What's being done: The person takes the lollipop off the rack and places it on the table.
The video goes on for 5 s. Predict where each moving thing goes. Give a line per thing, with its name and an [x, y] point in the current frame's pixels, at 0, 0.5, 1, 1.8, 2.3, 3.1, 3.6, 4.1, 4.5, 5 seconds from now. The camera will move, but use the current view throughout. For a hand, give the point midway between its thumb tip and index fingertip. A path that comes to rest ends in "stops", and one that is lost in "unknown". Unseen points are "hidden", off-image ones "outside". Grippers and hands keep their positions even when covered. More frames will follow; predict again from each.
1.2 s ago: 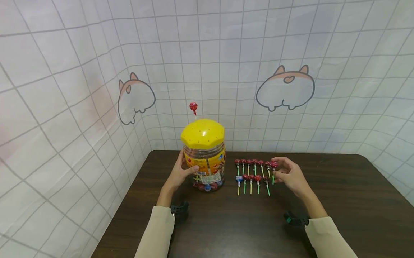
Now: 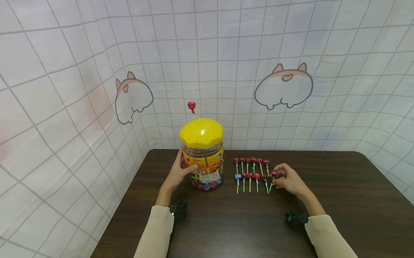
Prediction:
right hand: [270, 173] [269, 174] [268, 175] [268, 177] [268, 178] [265, 161] [239, 144] [207, 117] [196, 108] [191, 107]

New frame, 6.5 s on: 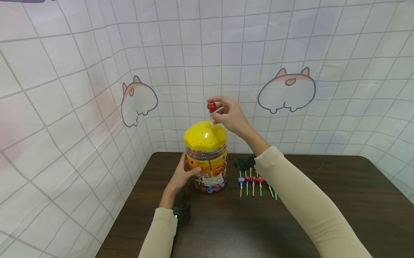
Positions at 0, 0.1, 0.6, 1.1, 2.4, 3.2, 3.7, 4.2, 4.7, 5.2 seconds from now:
bright red lollipop with white stick: [212, 108] [213, 110] [224, 115] [239, 122] [272, 150] [279, 163] [279, 165] [278, 166] stops
right hand: [209, 109] [210, 110] [220, 114] [234, 122] [266, 148] [273, 160] [273, 162] [273, 163] stops

